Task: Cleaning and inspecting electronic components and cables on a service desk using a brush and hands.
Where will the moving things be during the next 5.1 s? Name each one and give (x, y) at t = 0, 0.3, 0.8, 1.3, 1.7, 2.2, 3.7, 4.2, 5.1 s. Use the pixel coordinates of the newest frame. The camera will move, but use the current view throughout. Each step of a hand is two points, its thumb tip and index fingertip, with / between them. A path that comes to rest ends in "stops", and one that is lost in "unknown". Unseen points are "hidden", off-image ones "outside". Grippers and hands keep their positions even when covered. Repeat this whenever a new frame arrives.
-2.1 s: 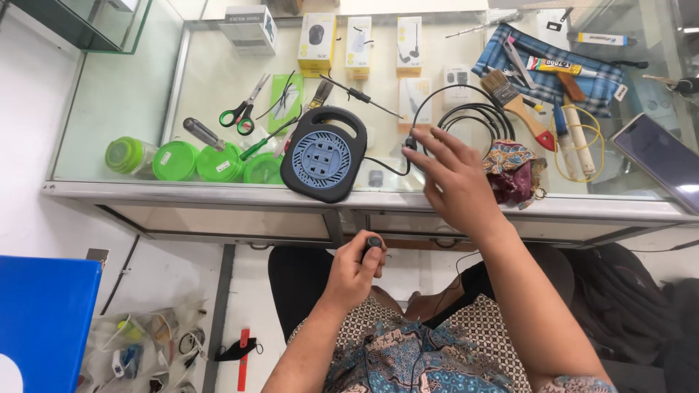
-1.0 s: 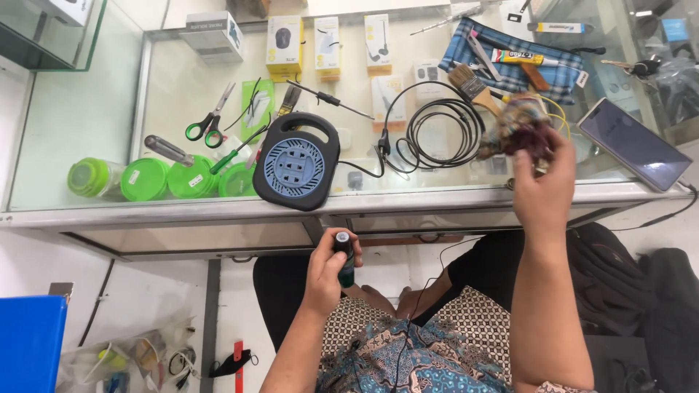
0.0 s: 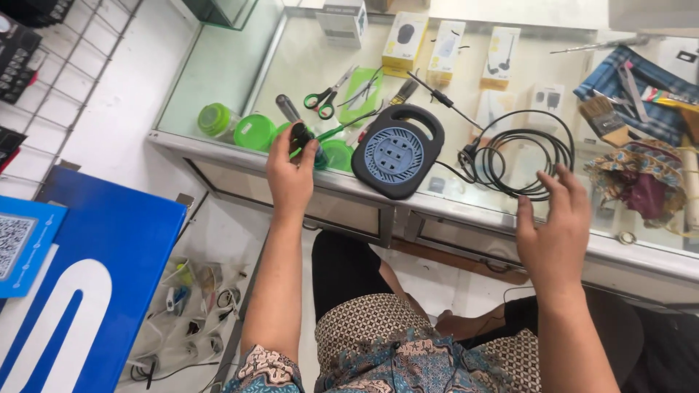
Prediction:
green spray bottle with black top: (307, 145) (421, 211) (481, 285) (479, 271) (484, 273) (490, 272) (608, 305) outside (614, 218)
wooden paintbrush with red tip: (607, 123) (607, 123) (607, 123) (607, 123) (594, 93) (577, 50) (458, 248) (446, 255) (460, 203)
small worn brush: (403, 94) (403, 94) (405, 91) (403, 63) (395, 74) stops
left hand: (315, 140)/(297, 123) (434, 215)/(426, 188) (393, 89)/(396, 84) (415, 71)/(390, 46) (611, 140)/(634, 131) (528, 71)/(546, 43) (476, 257)/(487, 247) (461, 261)/(472, 254) (468, 193)/(483, 191)
right hand: (524, 197)/(543, 173) (456, 251)/(475, 205) (467, 292)/(470, 272) (468, 277)/(476, 261) (472, 277)/(477, 260) (479, 277)/(478, 260) (573, 313)/(568, 294) outside (597, 226)/(626, 208)

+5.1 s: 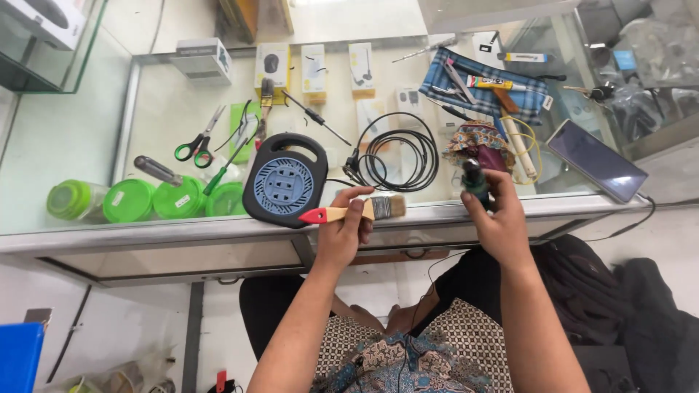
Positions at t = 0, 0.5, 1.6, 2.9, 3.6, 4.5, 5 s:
green spray bottle with black top: (476, 183) (471, 189) (440, 180) (467, 97) (417, 62) (423, 63) (423, 63)
wooden paintbrush with red tip: (354, 211) (373, 201) (377, 201) (381, 197) (382, 197) (377, 191) (410, 200)
left hand: (359, 199)/(373, 193) (389, 198)/(387, 187) (392, 193)/(398, 185) (387, 193)/(395, 188) (388, 194)/(398, 188) (383, 196)/(384, 182) (407, 222)/(425, 205)
right hand: (468, 194)/(482, 173) (463, 198)/(467, 173) (447, 186)/(441, 169) (461, 102)/(497, 53) (415, 67)/(420, 26) (441, 154)/(411, 153) (443, 159)/(417, 155)

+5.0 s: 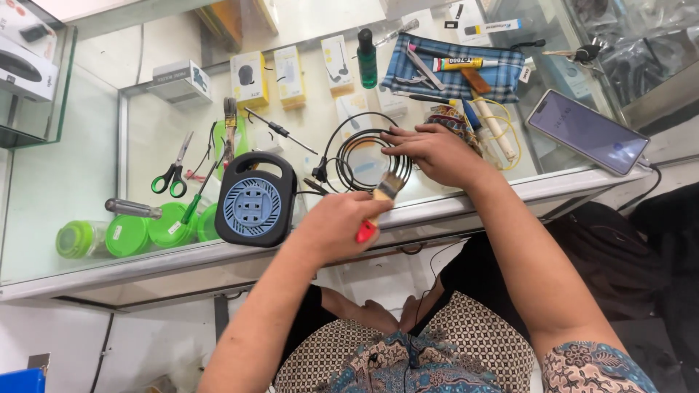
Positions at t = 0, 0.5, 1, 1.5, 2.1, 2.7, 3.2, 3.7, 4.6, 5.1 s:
patterned and maroon cloth: (451, 123) (451, 123) (451, 123) (454, 139) (463, 138) (461, 137) (459, 138) (442, 132) (404, 137) (404, 137)
wooden paintbrush with red tip: (379, 203) (343, 189) (315, 198) (363, 135) (395, 130) (333, 117) (319, 143) (329, 194) (327, 196) (315, 199)
coiled black power cable with plug: (371, 158) (375, 160) (378, 163) (379, 162) (373, 164) (365, 161) (364, 162) (353, 163) stops
white soldering iron with yellow cord: (495, 128) (495, 128) (495, 128) (495, 128) (495, 128) (495, 128) (495, 128) (495, 128) (463, 125) (461, 126)
blue-handled pointed tool: (471, 115) (471, 115) (471, 115) (471, 115) (471, 115) (471, 115) (471, 115) (471, 115) (468, 143) (430, 129)
left hand: (373, 229)/(390, 209) (351, 197)/(366, 194) (320, 208)/(324, 189) (369, 129)/(368, 132) (401, 128)/(398, 135) (338, 108)/(329, 122) (321, 133)/(315, 138) (335, 208)/(339, 192) (331, 212)/(336, 197) (324, 211)/(320, 197)
right hand: (412, 154)/(383, 154) (410, 154)/(383, 155) (408, 150)/(391, 141) (379, 172)/(431, 133) (376, 181)/(447, 126) (379, 176)/(396, 134) (377, 176)/(401, 131) (431, 165)/(442, 143) (461, 154)/(468, 133) (432, 138)/(427, 109)

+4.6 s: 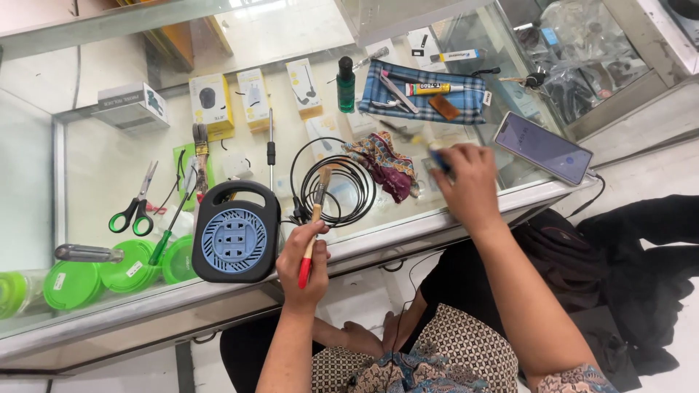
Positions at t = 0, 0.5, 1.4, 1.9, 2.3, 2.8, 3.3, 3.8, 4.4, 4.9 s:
wooden paintbrush with red tip: (315, 224) (301, 227) (289, 212) (298, 193) (286, 194) (318, 215) (318, 212) (305, 211) stops
blue-handled pointed tool: (439, 162) (405, 150) (413, 149) stops
slim silver screwdriver: (368, 59) (368, 59) (368, 59) (368, 59) (368, 59) (368, 59) (368, 59) (360, 65) (509, 86) (500, 166)
left hand: (320, 240)/(323, 223) (310, 239)/(306, 225) (295, 211)/(295, 210) (313, 199)/(306, 203) (297, 196)/(297, 195) (325, 222)/(331, 209) (325, 218)/(329, 204) (313, 215)/(315, 200) stops
right hand: (434, 173)/(440, 153) (408, 159)/(403, 133) (349, 215)/(356, 207) (348, 217)/(357, 208) (349, 217)/(357, 207) (489, 226)/(554, 198) (476, 166)/(482, 143) (360, 70)/(357, 60) (515, 77)/(508, 80) (504, 174)/(508, 160)

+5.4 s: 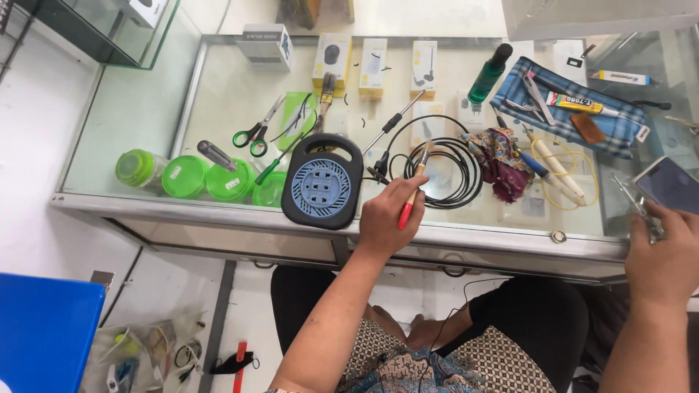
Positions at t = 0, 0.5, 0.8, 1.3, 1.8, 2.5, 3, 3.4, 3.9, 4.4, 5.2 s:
patterned and maroon cloth: (498, 162) (498, 162) (498, 162) (498, 162) (498, 162) (529, 150) (532, 152) (528, 152) (524, 151) (523, 153) (529, 158)
wooden paintbrush with red tip: (415, 187) (413, 185) (413, 184) (394, 210) (393, 185) (493, 152) (431, 71) (413, 88) (380, 134) (408, 183) (366, 150)
slim silver screwdriver: (636, 204) (635, 219) (635, 219) hidden hidden hidden hidden hidden hidden hidden hidden
green-handled screwdriver: (276, 163) (276, 163) (271, 145) (361, 157) (610, 196) (632, 210) hidden hidden hidden hidden hidden
left hand: (419, 194)/(426, 179) (412, 196)/(414, 189) (423, 193)/(427, 185) (412, 202)/(411, 186) (398, 180)/(398, 165) (507, 148)/(481, 160) (443, 64)/(424, 87) (425, 85)/(405, 95) (391, 132)/(373, 141) (421, 189)/(400, 195) (372, 144)/(358, 159)
right hand: (640, 217)/(647, 205) (362, 179)/(352, 168) (268, 168)/(266, 174) (387, 164)/(360, 143) (617, 204)/(626, 189) (467, 192)/(536, 152) (461, 188)/(491, 146) (460, 191)/(482, 157) (461, 189)/(486, 156) (457, 188)/(488, 154) (468, 183)/(479, 166)

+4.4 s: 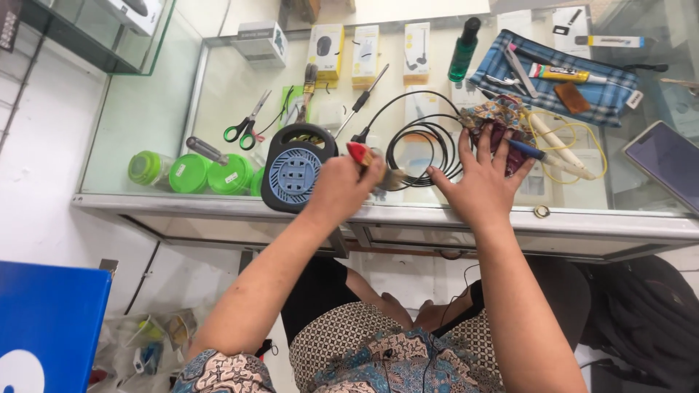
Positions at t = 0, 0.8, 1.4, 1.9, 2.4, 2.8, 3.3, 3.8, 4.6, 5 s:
patterned and maroon cloth: (495, 129) (497, 133) (497, 133) (497, 133) (495, 128) (542, 100) (426, 228) (351, 266) (346, 272) (312, 193)
wooden paintbrush with red tip: (375, 166) (335, 136) (337, 117) (254, 144) (223, 216) (241, 191) stops
coiled black power cable with plug: (422, 152) (422, 152) (428, 150) (429, 147) (420, 150) (420, 150) (420, 150) (420, 151) (417, 169) (404, 187)
left hand: (388, 171)/(372, 179) (339, 131)/(330, 146) (345, 114)/(337, 120) (258, 141)/(264, 130) (232, 234)/(230, 203) (270, 231)/(249, 181) (338, 267)/(344, 242) (343, 264)/(348, 262) (330, 259)/(345, 265) (299, 177)/(304, 167)
right hand: (430, 169)/(463, 133) (440, 163)/(450, 145) (359, 181)/(363, 152) (376, 173)/(375, 146) (509, 117)/(509, 113) (570, 97)/(601, 73) (437, 222)/(433, 217) (382, 144)/(371, 142) (438, 60)/(434, 52) (526, 159)/(528, 145)

